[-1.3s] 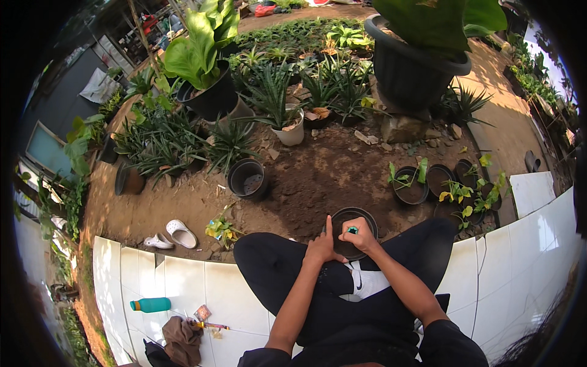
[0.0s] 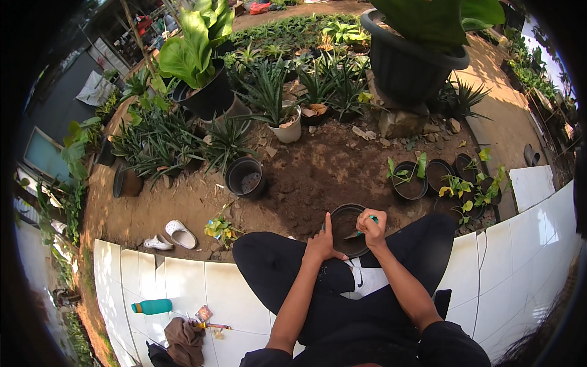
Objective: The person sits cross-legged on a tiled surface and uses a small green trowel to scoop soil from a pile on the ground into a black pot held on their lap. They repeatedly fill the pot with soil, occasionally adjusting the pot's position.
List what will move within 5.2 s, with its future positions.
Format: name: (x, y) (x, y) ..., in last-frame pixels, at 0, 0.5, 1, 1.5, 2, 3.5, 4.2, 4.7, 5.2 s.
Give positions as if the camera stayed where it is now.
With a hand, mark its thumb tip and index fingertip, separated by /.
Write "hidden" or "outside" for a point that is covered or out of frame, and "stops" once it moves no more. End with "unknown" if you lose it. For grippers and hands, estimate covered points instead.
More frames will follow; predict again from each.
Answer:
small green-handled trowel: (361, 229) (359, 232) (353, 229) (358, 227) (361, 226) (358, 226) (359, 223) (370, 220) (361, 220)
right hand: (360, 220)/(365, 228) (353, 223)/(359, 232) (345, 228)/(352, 233) (351, 221)/(356, 228) (354, 217)/(359, 226) (352, 220)/(358, 227) (351, 216)/(357, 223) (371, 198)/(375, 203) (363, 202)/(360, 207)

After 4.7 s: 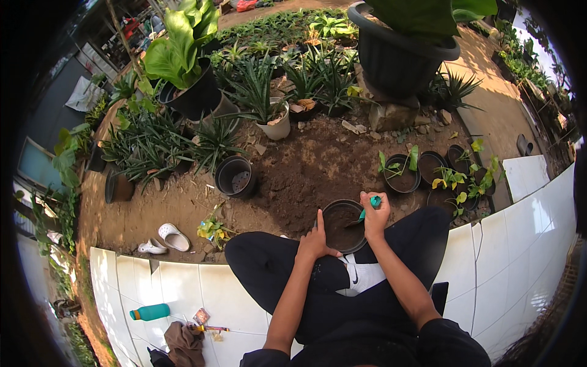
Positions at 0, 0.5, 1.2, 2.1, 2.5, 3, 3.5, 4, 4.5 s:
left hand: (338, 258)/(317, 210) (337, 252)/(318, 213) outside (325, 253)/(326, 202) (325, 253)/(326, 201) (325, 253)/(325, 201) (325, 253)/(325, 203) (339, 223)/(324, 208) (332, 210)/(328, 222)
right hand: (363, 193)/(367, 198) (354, 197)/(352, 203) (352, 203)/(351, 208) (354, 216)/(352, 226) (364, 210)/(359, 221) (369, 201)/(362, 215) (362, 196)/(355, 211) (372, 180)/(365, 192) (354, 200)/(348, 212)

